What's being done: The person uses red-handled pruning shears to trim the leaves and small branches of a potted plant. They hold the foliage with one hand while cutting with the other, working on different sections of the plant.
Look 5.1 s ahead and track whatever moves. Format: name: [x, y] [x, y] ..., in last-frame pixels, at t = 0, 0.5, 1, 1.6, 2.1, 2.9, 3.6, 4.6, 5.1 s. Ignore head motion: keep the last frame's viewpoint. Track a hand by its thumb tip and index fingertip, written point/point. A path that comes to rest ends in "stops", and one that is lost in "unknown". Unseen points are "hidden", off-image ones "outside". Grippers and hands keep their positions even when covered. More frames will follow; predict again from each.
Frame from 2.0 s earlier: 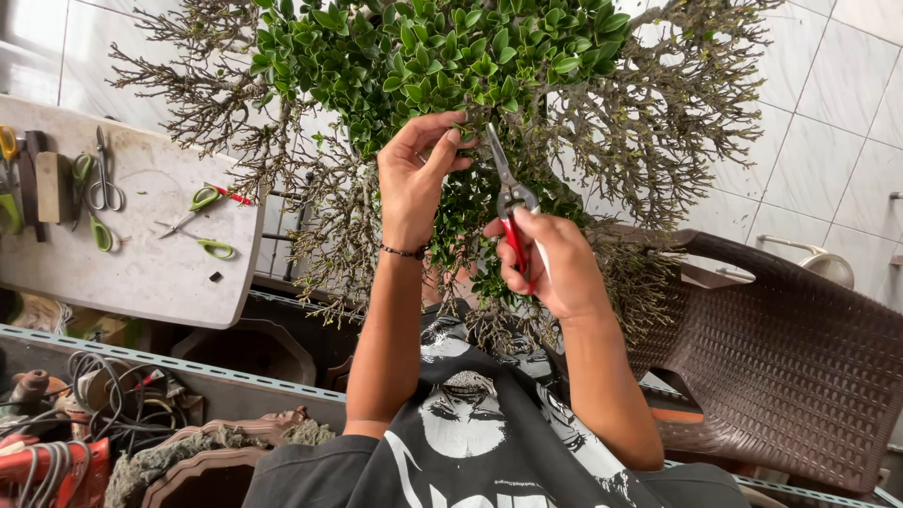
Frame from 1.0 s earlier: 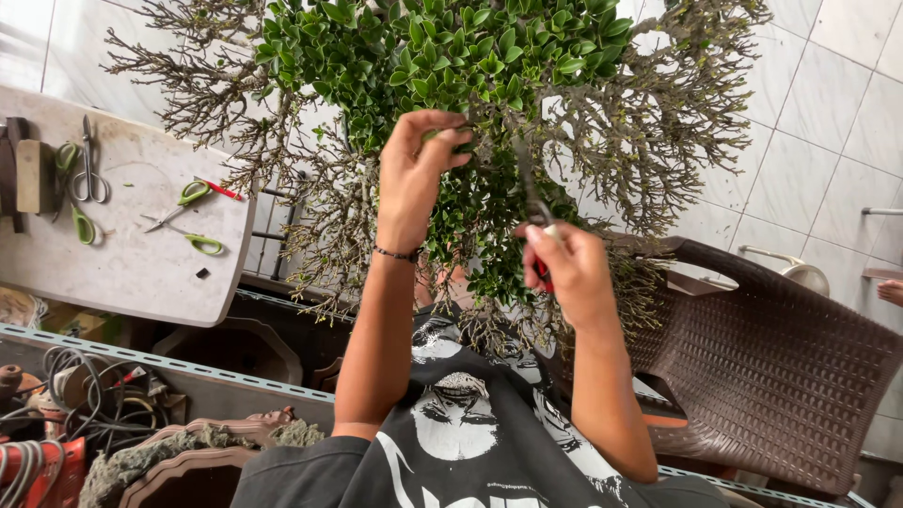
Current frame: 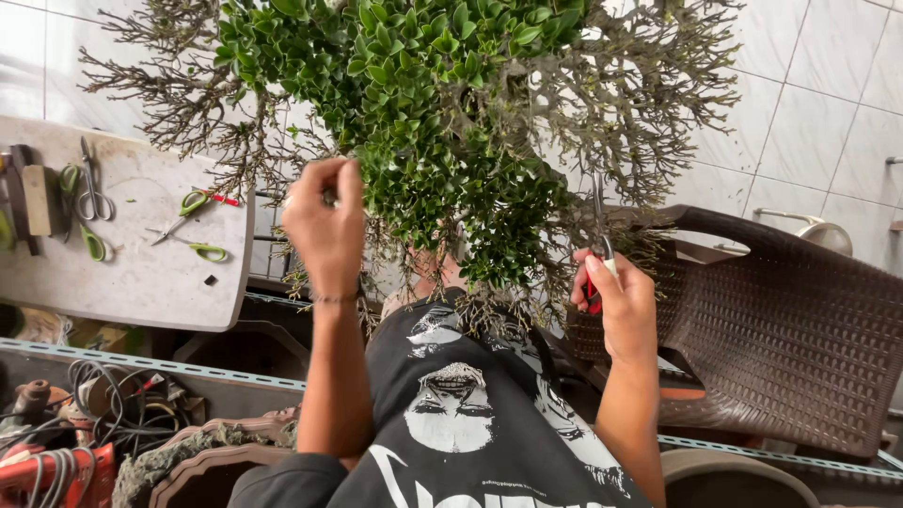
red and white pruning shears: [600, 250] [570, 150] [558, 140] [575, 122] [574, 120] [570, 115] [565, 103] [504, 191] [501, 187]
left hand: [346, 167]/[349, 164] [252, 295]/[222, 285] [219, 311]/[198, 304] [215, 319]/[195, 312] [209, 324]/[192, 319] [201, 331]/[184, 325] [197, 334]/[181, 328] [222, 309]/[206, 300] [202, 313]/[192, 306]
right hand: [589, 259]/[575, 259] [578, 170]/[600, 138] [567, 159]/[590, 130] [576, 151]/[589, 119] [577, 148]/[589, 136] [585, 127]/[603, 83] [577, 127]/[595, 70] [491, 211]/[515, 204] [490, 206]/[509, 200]

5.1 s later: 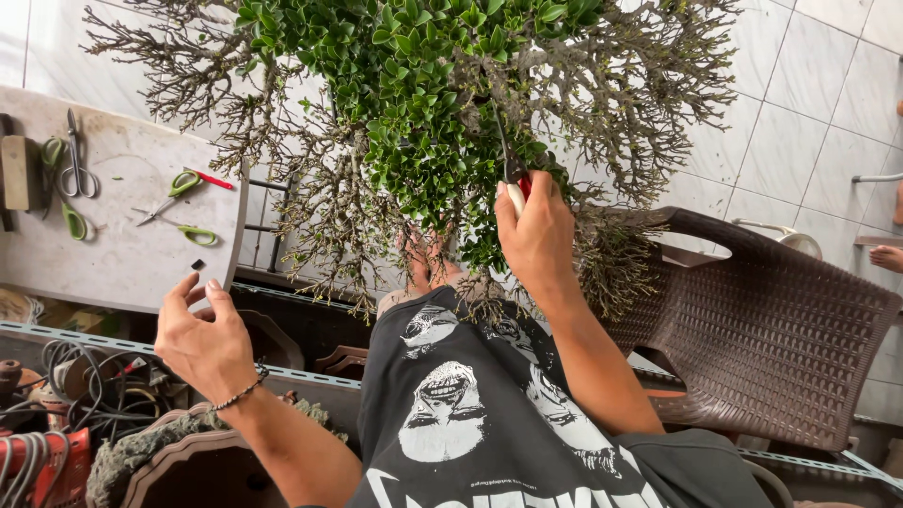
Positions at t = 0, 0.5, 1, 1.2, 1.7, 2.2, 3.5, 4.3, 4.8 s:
red and white pruning shears: [512, 172] [504, 197] [487, 168] [487, 169] [518, 228] [533, 173] [522, 190] [514, 182] [504, 172]
left hand: [206, 285]/[195, 277] [209, 285]/[196, 276] [188, 297]/[175, 291] [184, 296]/[173, 289] [203, 284]/[189, 277] [365, 235]/[356, 221] [264, 246]/[254, 234] [424, 202]/[427, 180] [453, 189]/[461, 162]
right hand: [502, 189]/[519, 186] [492, 205]/[490, 235] [472, 171]/[468, 187] [470, 171]/[467, 188] [499, 239]/[507, 244] [531, 187]/[556, 153] [524, 203]/[540, 182] [521, 194]/[538, 169] [508, 183]/[524, 159]

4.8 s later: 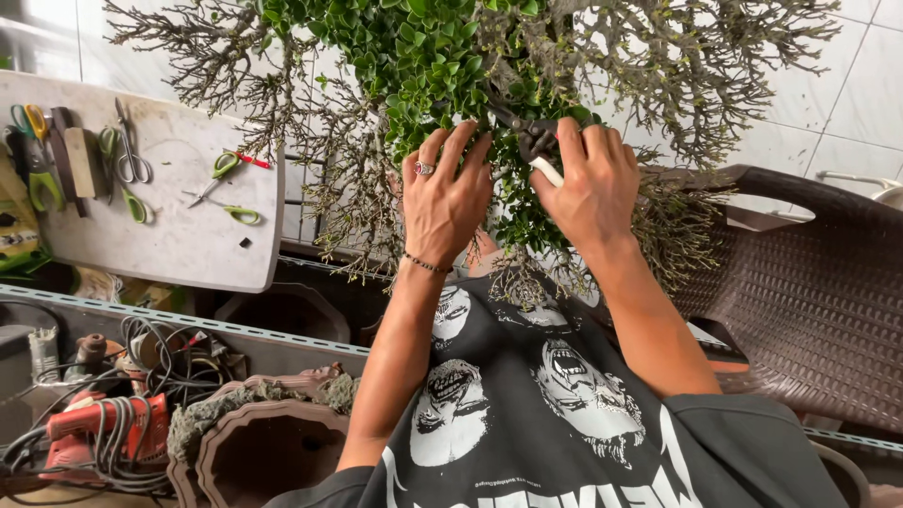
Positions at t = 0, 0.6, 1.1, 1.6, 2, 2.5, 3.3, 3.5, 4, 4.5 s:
red and white pruning shears: [539, 145] [553, 172] [551, 151] [559, 161] [532, 156] [532, 156] [538, 164] [531, 154] [531, 151] [537, 150]
left hand: [482, 167]/[490, 138] [495, 156]/[480, 110] [497, 156]/[481, 110] [502, 156]/[479, 137] [473, 146]/[468, 119] [469, 146]/[476, 111] [474, 150]/[475, 127] [475, 149]/[472, 130] [472, 148]/[467, 139] [473, 149]/[468, 139]
right hand: [544, 157]/[562, 129] [543, 188]/[545, 186] [548, 165]/[544, 166] [555, 182]/[561, 168] [536, 179]/[561, 146] [530, 180]/[559, 140] [541, 185]/[559, 171] [531, 174]/[554, 172] [536, 178]/[557, 152] [541, 175]/[561, 152]

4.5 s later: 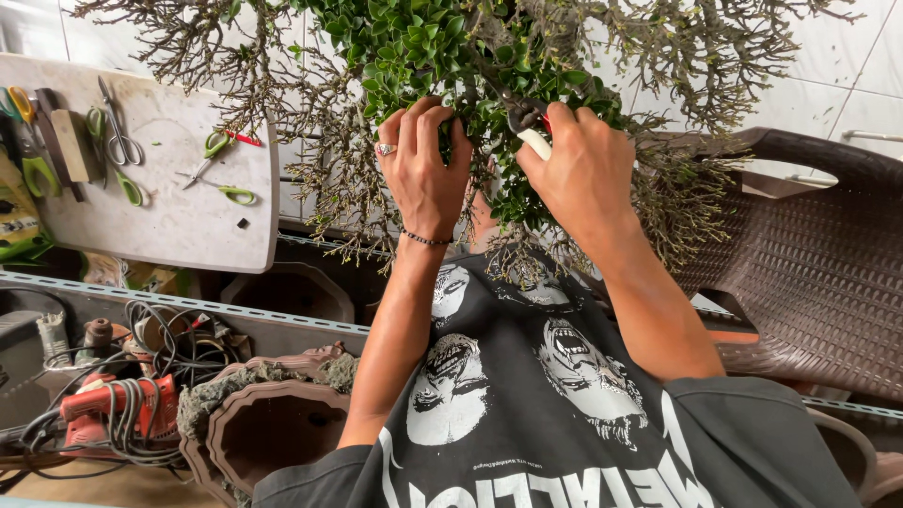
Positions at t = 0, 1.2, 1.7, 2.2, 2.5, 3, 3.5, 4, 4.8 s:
red and white pruning shears: [528, 120] [512, 109] [521, 132] [528, 126] [527, 109] [524, 98] [516, 92] [530, 111] hidden
left hand: [456, 121]/[450, 111] [455, 119]/[452, 114] [459, 118]/[451, 88] [457, 119]/[450, 91] [459, 118]/[450, 91] [458, 120]/[452, 93] [453, 123]/[446, 95] stops
right hand: [532, 148]/[554, 121] [510, 133]/[547, 114] [511, 134]/[520, 165] [515, 116]/[517, 156] [511, 104]/[535, 145] [506, 90]/[536, 138] [488, 79]/[522, 124] [517, 131]/[575, 142] unknown

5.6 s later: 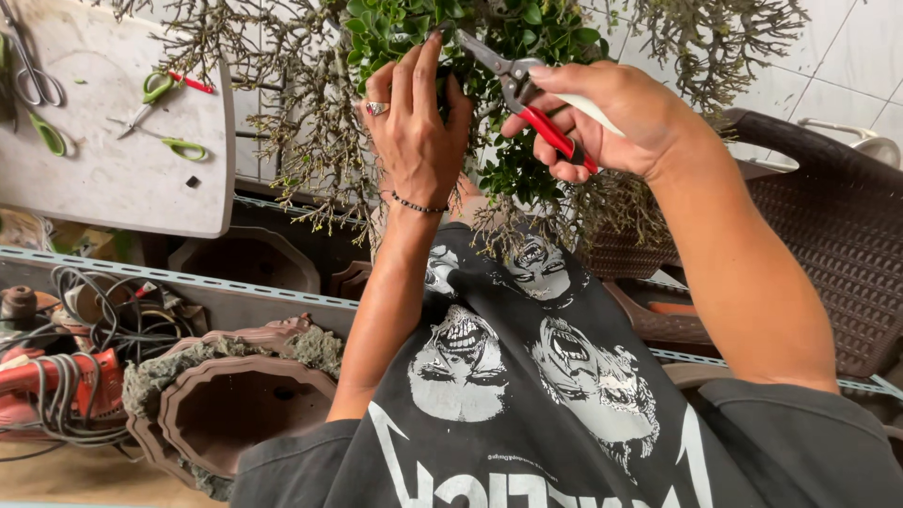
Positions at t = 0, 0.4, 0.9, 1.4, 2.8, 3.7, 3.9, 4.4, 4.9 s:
red and white pruning shears: [525, 87] [518, 89] [517, 92] [511, 85] [500, 83] [516, 91] [511, 93] [512, 89] [497, 75]
left hand: [450, 78]/[434, 38] [448, 78]/[430, 41] [438, 88]/[457, 57] stops
right hand: [530, 76]/[510, 134] [518, 83]/[506, 133] [517, 86]/[504, 133] [514, 79]/[497, 132] [499, 82]/[482, 130] [524, 84]/[505, 132] [519, 84]/[501, 130] [524, 79]/[491, 140] [507, 64]/[485, 110]

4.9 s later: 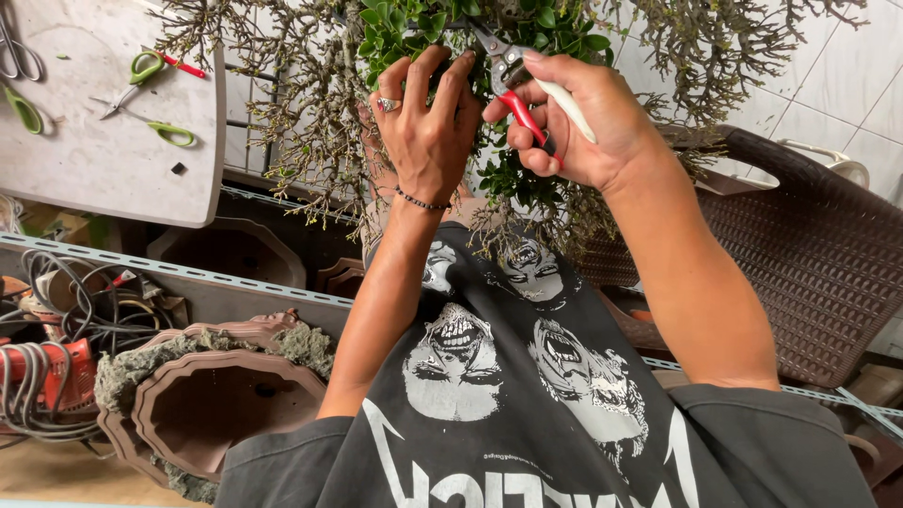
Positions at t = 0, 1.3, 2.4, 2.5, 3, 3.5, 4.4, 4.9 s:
red and white pruning shears: [514, 73] [521, 116] [508, 67] [510, 68] [511, 69] [503, 71] [542, 105] [530, 100]
left hand: [458, 77]/[470, 59] [457, 79]/[465, 34] [457, 76]/[419, 18] [455, 75]/[425, 17] [457, 78]/[424, 21] [449, 74]/[396, 24] [446, 76]/[389, 25] [457, 85]/[457, 72]
right hand: [525, 63]/[498, 108] [533, 131]/[555, 99] [507, 100]/[548, 38] [507, 100]/[548, 38] [506, 90]/[530, 62] [509, 103]/[539, 31] [541, 134]/[546, 89] [540, 123]/[558, 64]

